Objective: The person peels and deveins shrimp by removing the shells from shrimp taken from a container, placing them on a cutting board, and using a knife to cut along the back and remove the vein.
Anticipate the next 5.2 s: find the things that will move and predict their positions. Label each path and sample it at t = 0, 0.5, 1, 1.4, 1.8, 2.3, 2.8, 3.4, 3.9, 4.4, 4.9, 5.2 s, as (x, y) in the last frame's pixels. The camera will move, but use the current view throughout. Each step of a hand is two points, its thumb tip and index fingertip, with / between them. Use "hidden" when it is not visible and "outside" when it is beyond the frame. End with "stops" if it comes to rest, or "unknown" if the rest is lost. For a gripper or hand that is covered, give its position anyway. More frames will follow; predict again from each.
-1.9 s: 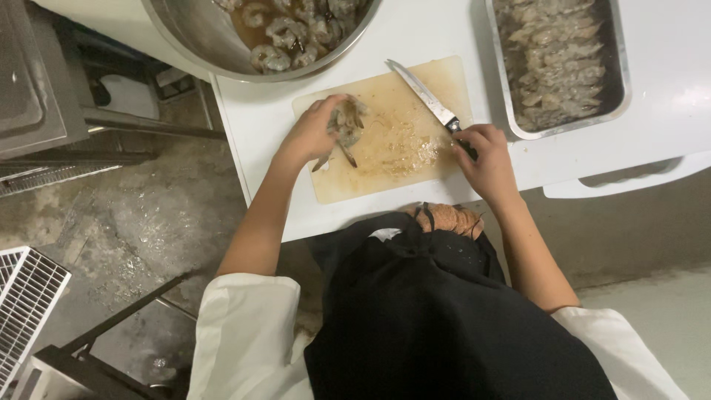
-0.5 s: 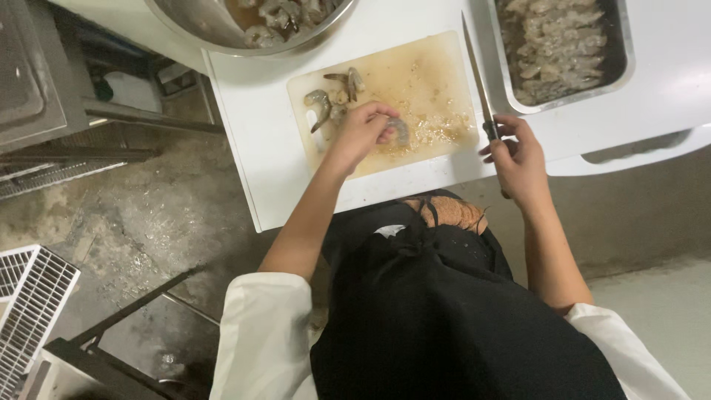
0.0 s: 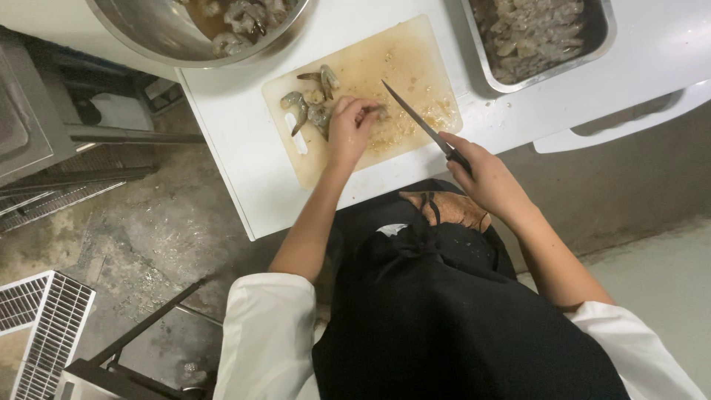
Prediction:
black-handled knife: (429, 131) (425, 138) (407, 122) (427, 123) (425, 130) (418, 128) (413, 101) (421, 122) (432, 88) (420, 112) (420, 124) (398, 112)
raw grey shrimp: (375, 111) (372, 100) (374, 90) (379, 85) (380, 82) (376, 84) (378, 86) (383, 70) (381, 45) stops
raw grey shrimp: (329, 79) (329, 79) (329, 79) (329, 79) (329, 79) (329, 79) (329, 79) (329, 79) (330, 76) (330, 74) (368, 99) (374, 112)
left hand: (369, 120)/(374, 106) (377, 108)/(366, 99) (372, 117)/(374, 107) (379, 109)/(375, 106) (384, 109)/(375, 99) (381, 113)/(376, 106) (382, 111)/(376, 103) (383, 99)/(379, 93) (372, 71)/(366, 53) (334, 83)/(336, 76) (373, 105)/(367, 89) (367, 117)/(373, 107)
right hand: (447, 166)/(440, 133) (450, 172)/(437, 138) (436, 150)/(421, 118) (448, 161)/(437, 126) (451, 170)/(438, 132) (447, 163)/(428, 128) (433, 144)/(428, 114) (444, 162)/(433, 126) (448, 124)/(447, 86) (435, 142)/(426, 109) (447, 159)/(433, 123) (427, 139)/(411, 108)

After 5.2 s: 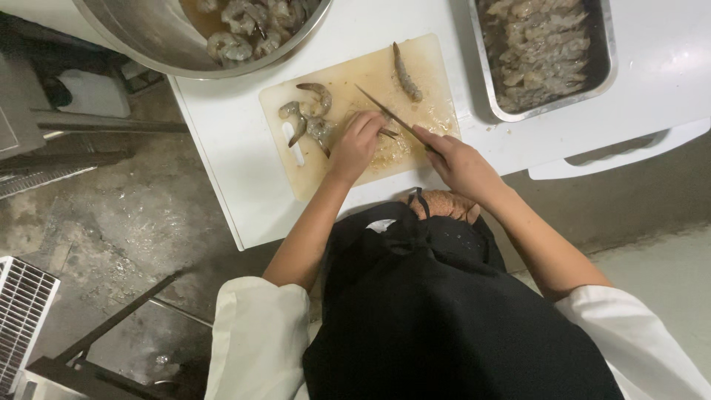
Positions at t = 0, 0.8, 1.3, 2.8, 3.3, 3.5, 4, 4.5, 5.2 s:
black-handled knife: (408, 129) (405, 130) (427, 102) (429, 147) (429, 146) (431, 143) (431, 141) (426, 146) (427, 148)
raw grey shrimp: (382, 127) (380, 119) (393, 111) (402, 78) stops
raw grey shrimp: (322, 94) (322, 94) (322, 94) (374, 109) (369, 111) (365, 102) (370, 101) (370, 104) (375, 125)
left hand: (374, 129)/(382, 121) (366, 135)/(373, 122) (397, 117)/(396, 108) (374, 111)/(368, 102) (379, 114)/(369, 98) (335, 105)/(320, 95) (368, 100)/(354, 91) (362, 98)/(354, 92) (376, 126)/(373, 119)
right hand: (434, 158)/(421, 126) (430, 164)/(418, 128) (431, 136)/(425, 99) (453, 184)/(441, 148) (455, 183)/(442, 147) (457, 180)/(444, 145) (456, 177)/(444, 143) (453, 181)/(439, 145) (454, 187)/(441, 150)

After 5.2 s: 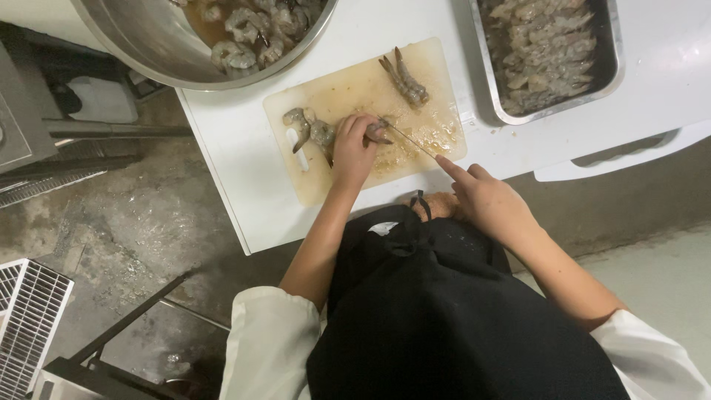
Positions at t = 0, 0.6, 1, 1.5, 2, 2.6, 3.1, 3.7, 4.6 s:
black-handled knife: (429, 153) (412, 136) (393, 121) (395, 132) (471, 95) (453, 130) (432, 151) (423, 146) (411, 132)
raw grey shrimp: (377, 130) (376, 131) (381, 134) (380, 119) (361, 86) (402, 86) stops
raw grey shrimp: (321, 132) (321, 132) (321, 132) (321, 132) (341, 126) (368, 119) (389, 123) (394, 130) (388, 131)
left hand: (378, 131)/(374, 124) (372, 136)/(375, 124) (371, 138)/(378, 125) (371, 132)/(372, 123) (359, 93)/(363, 76) (369, 121)/(364, 115) (383, 126)/(383, 118) (388, 137)/(388, 127) (376, 138)/(382, 128)
right hand: (456, 192)/(443, 155) (434, 171)/(423, 135) (414, 151)/(403, 117) (427, 174)/(410, 133) (481, 138)/(481, 97) (465, 166)/(460, 130) (458, 189)/(444, 152) (449, 184)/(435, 148) (435, 166)/(423, 131)

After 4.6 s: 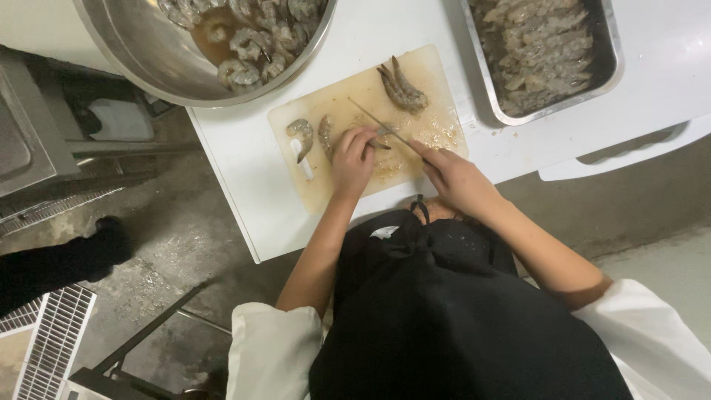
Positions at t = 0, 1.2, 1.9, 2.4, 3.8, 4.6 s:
black-handled knife: (400, 139) (413, 140) (416, 147) (403, 155) (375, 145) (403, 133)
raw grey shrimp: (379, 139) (383, 97) stops
raw grey shrimp: (325, 133) (327, 144) (360, 138) (359, 146) (365, 162) (382, 94)
raw grey shrimp: (304, 132) (304, 132) (304, 132) (304, 132) (304, 132) (300, 147)
left hand: (368, 146)/(373, 136) (327, 153)/(332, 142) (369, 142)/(366, 131) (360, 154)/(367, 145) (368, 158)/(370, 150) (303, 143)/(306, 136)
right hand: (425, 171)/(411, 137) (430, 168)/(421, 137) (443, 183)/(430, 148) (437, 188)/(420, 156) (403, 171)/(384, 140) (423, 166)/(414, 131)

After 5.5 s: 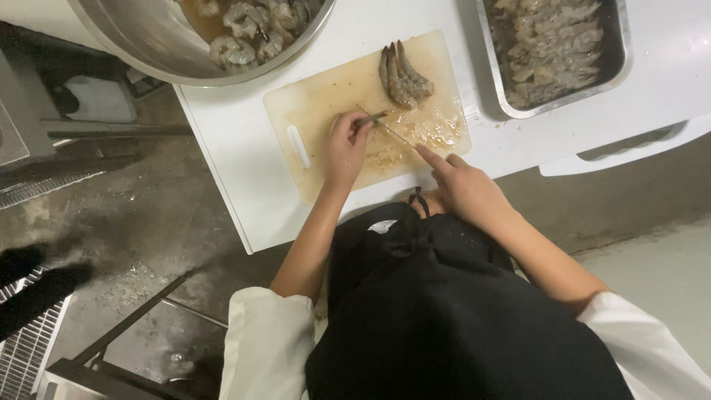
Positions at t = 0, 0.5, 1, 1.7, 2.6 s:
black-handled knife: (408, 143) (406, 146) (403, 143) (425, 117) (426, 152)
raw grey shrimp: (370, 120) (371, 126) (376, 123) (384, 101) (375, 82)
left hand: (368, 126)/(363, 118) (370, 134)/(365, 126) (368, 131)/(363, 125) (378, 82)/(376, 77) (250, 18)/(259, 10)
right hand: (433, 186)/(421, 145) (433, 185)/(419, 146) (430, 180)/(417, 140) (440, 153)/(435, 117) (428, 193)/(437, 158)

